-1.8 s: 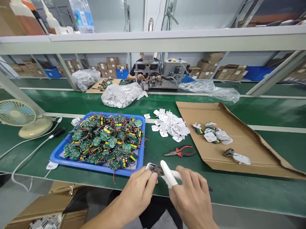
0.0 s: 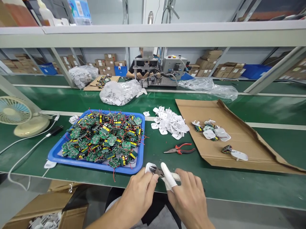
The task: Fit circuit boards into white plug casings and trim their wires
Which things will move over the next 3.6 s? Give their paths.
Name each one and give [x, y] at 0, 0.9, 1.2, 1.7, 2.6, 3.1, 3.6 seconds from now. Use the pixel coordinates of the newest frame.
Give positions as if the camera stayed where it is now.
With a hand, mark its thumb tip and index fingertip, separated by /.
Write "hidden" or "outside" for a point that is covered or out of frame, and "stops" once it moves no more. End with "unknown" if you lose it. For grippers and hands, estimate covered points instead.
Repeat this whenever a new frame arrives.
white-handled wire cutters: [167, 176] [179, 175] [192, 168] stops
white plug casing: [150, 168] [149, 170] [123, 129] [128, 120] [171, 117] hidden hidden
pair of green circuit boards: hidden hidden hidden hidden [155, 152] [157, 152] [119, 117]
left hand: [154, 175]/[156, 186] [152, 178]/[158, 182] [130, 141]/[129, 130] [132, 135]/[133, 124] [174, 125]/[171, 118] [155, 157]/[160, 155] [126, 119]/[122, 113]
right hand: [173, 179]/[167, 175] [178, 176]/[177, 162] [196, 174]/[192, 166] [200, 175]/[195, 169] [203, 175]/[200, 165] stops

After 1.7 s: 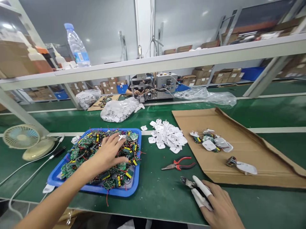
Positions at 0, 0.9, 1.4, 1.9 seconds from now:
white plug casing: [122, 137] [165, 130] hidden hidden
pair of green circuit boards: hidden [151, 169] [154, 169] [116, 134]
left hand: [126, 152]/[127, 140] [169, 138]/[166, 131] [151, 174]/[156, 172] [121, 136]/[119, 130]
right hand: [203, 196]/[197, 187] [205, 194]/[200, 182] [205, 194]/[199, 184] [202, 194]/[197, 183]

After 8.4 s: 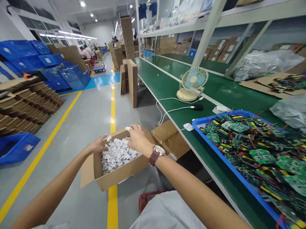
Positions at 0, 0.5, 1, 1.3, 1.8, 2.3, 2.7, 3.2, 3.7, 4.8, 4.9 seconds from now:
small handful of white plug casings: outside outside outside outside hidden [295, 187] [126, 145] hidden hidden hidden hidden
left hand: [112, 147]/[111, 136] [197, 137]/[189, 131] outside outside unknown
right hand: [130, 139]/[126, 131] [283, 185]/[275, 181] unknown

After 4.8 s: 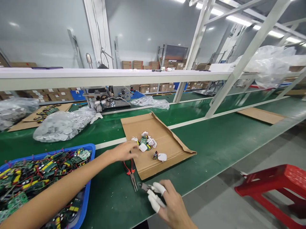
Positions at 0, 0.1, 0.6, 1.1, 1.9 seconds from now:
white-handled wire cutters: [152, 191] [151, 179] [137, 194] [139, 188] [138, 190]
red-handled needle-nose pliers: [131, 173] [132, 175] [111, 166] stops
left hand: [137, 157]/[139, 150] [128, 174]/[137, 163] [121, 157]/[114, 156] [138, 135]/[137, 133] [139, 142]/[141, 138]
right hand: [154, 192]/[152, 182] [153, 183]/[153, 174] [139, 195]/[140, 185] [147, 194]/[141, 181] [145, 196]/[140, 181]

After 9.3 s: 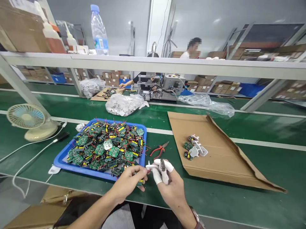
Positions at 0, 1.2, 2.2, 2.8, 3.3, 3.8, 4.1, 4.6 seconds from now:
white-handled wire cutters: [164, 173] [169, 178] [166, 179] [168, 183] [179, 186] [165, 184] [165, 185] [162, 186]
white plug casing with wire stubs: [152, 167] [149, 164] [148, 169] [150, 174] [143, 172] [149, 177] stops
green circuit board: [141, 182] [146, 185] [145, 190] [147, 197] [138, 193] hidden hidden hidden
left hand: [150, 168]/[149, 178] [150, 164]/[152, 178] [151, 168]/[155, 179] [150, 175]/[151, 193] [142, 173]/[144, 189] [150, 181]/[151, 196] [152, 182]/[153, 194] [149, 181]/[152, 195]
right hand: [154, 169]/[154, 161] [166, 178]/[164, 167] [176, 182]/[174, 190] [178, 188]/[176, 195] [174, 188]/[167, 177] [174, 186]/[176, 198] [172, 187]/[173, 197] [165, 188]/[159, 187]

